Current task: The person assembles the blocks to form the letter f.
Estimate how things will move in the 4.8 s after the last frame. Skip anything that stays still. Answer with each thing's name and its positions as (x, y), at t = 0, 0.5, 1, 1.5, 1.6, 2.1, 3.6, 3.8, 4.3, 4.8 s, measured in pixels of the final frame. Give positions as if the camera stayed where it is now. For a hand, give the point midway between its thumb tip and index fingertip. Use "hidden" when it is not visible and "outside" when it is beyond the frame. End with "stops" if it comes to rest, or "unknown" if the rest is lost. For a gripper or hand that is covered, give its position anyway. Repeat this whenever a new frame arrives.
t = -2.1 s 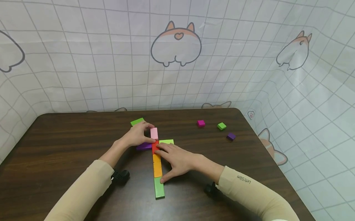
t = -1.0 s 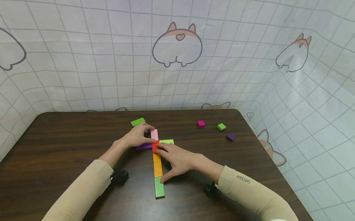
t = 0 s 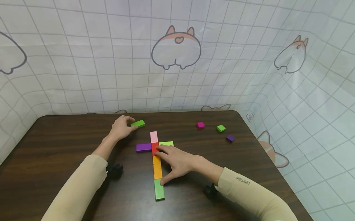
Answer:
green rectangular block: (138, 124) (138, 124) (138, 124) (139, 123) (140, 122) (145, 121) (157, 123) (158, 124) stops
left hand: (137, 123) (139, 123) (139, 123) (141, 122) (141, 121) (146, 121) (157, 123) stops

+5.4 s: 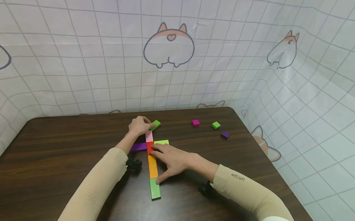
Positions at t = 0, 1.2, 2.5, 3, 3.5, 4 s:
small magenta block: (195, 123) (195, 123) (195, 122) (194, 122) (192, 122) (182, 123)
left hand: (153, 124) (147, 134) (154, 160) unknown
right hand: (153, 164) (161, 140) (193, 121) (193, 121) (190, 121) (181, 122)

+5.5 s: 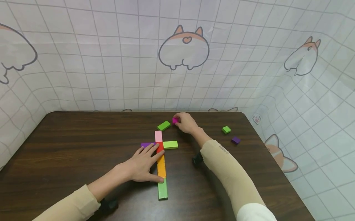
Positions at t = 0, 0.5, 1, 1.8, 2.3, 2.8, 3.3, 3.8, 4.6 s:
right hand: (174, 120) (173, 121) (172, 121) (183, 124) (197, 123) (213, 123) (224, 126) (226, 129) (224, 127)

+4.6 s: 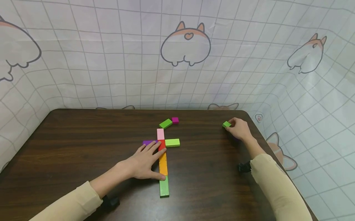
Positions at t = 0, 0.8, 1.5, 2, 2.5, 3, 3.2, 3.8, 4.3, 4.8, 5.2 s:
small green square block: (226, 125) (207, 120) (190, 118) (183, 118) stops
right hand: (225, 124) (206, 120) (190, 118) (183, 118) (182, 119) (182, 120) (182, 119) (189, 121) (203, 124) (218, 124) (226, 129)

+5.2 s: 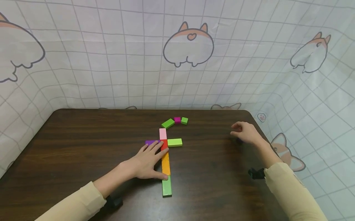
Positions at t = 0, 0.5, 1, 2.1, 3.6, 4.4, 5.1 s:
small dark purple block: (240, 139) (240, 139) (241, 139) (229, 131) (200, 124) (193, 123) (192, 122)
right hand: (229, 130) (237, 136) (237, 138) (226, 130) (197, 123) (191, 122) (190, 121)

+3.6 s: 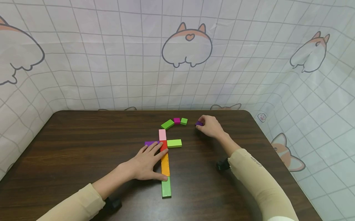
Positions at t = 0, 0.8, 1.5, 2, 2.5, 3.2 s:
small dark purple block: (199, 124) (192, 123) stops
right hand: (196, 123) (190, 122) (189, 121) (188, 122) (189, 123) (192, 124)

